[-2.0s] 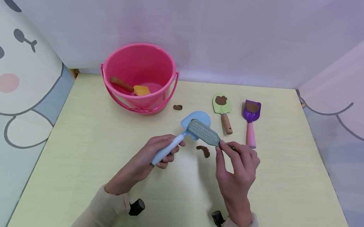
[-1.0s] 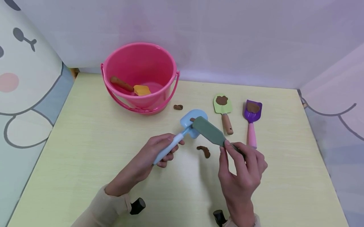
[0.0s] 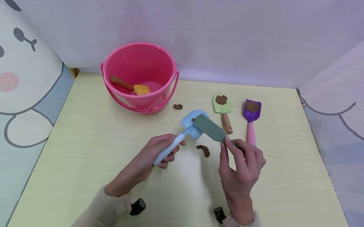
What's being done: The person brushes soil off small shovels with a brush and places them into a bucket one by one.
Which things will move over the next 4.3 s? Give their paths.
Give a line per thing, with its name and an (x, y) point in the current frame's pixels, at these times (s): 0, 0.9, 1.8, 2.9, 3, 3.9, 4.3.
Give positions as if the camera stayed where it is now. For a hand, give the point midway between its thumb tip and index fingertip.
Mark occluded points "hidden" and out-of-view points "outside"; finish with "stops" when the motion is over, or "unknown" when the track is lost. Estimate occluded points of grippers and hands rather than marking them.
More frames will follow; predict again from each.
light blue toy shovel: (187, 132) (186, 135) (183, 136) (165, 124) (159, 119) (131, 75) (136, 74)
gray-green brush: (219, 134) (224, 135) (233, 131) (229, 135) stops
small brown soil lump: (193, 120) (199, 121) hidden (200, 130) stops
left hand: (180, 143) (179, 144) (175, 147) (157, 134) (152, 130) (122, 86) (128, 81)
right hand: (227, 143) (232, 143) (241, 140) (236, 142) stops

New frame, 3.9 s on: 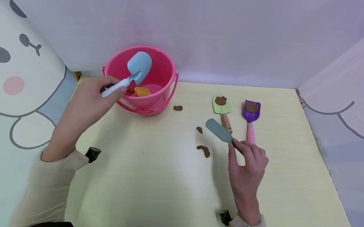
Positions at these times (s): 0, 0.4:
left hand: (123, 87) (129, 83)

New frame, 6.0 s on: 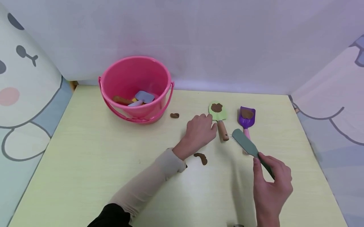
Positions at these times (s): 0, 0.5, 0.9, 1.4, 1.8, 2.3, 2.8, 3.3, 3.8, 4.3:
green shovel with wooden handle: (220, 120) (220, 120) (219, 118) (219, 117) (216, 116) (214, 116) (210, 113) (208, 114) (202, 116) (199, 121)
brown soil patch: (217, 108) (217, 108) (217, 108) (218, 107) (219, 108) (221, 109) (218, 107) (220, 110) (217, 115) (216, 119)
left hand: (213, 126) (222, 128) (223, 129) (221, 128) (216, 128) (211, 124) (208, 117) (205, 116) (199, 119) (193, 124)

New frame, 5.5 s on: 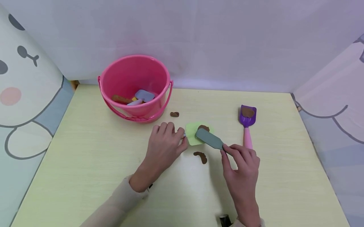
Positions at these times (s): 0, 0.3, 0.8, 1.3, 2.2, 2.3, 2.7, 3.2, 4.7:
brown soil patch: (204, 129) (200, 132) (199, 135) (199, 136) (198, 137) (197, 137) (197, 136) (197, 135) (198, 132)
left hand: (182, 136) (180, 138) (178, 141) stops

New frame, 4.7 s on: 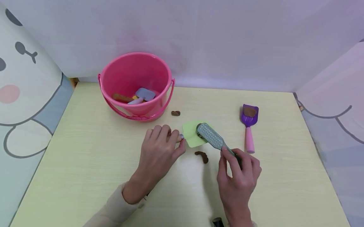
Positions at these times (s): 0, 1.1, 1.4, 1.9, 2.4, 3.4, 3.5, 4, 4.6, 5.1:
gray-green brush: (218, 143) (216, 142) (218, 141) (221, 140) (221, 140) (221, 139) (223, 139) (219, 141) (226, 139) (231, 138)
right hand: (225, 153) (222, 152) (224, 151) (227, 150) (228, 151) (228, 150) (229, 149) (227, 150) (232, 149) (237, 148)

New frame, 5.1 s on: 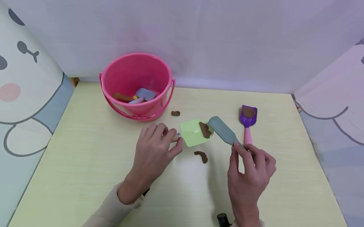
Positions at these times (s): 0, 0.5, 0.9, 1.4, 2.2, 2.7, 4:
gray-green brush: (230, 137) (217, 141) (223, 138) (227, 138) (225, 138) (234, 137) (233, 138)
brown soil patch: (205, 130) (206, 132) (207, 134) (207, 130) (204, 130) (209, 124) (203, 199)
right hand: (236, 147) (224, 151) (229, 149) (233, 147) (232, 147) (240, 145) (239, 148)

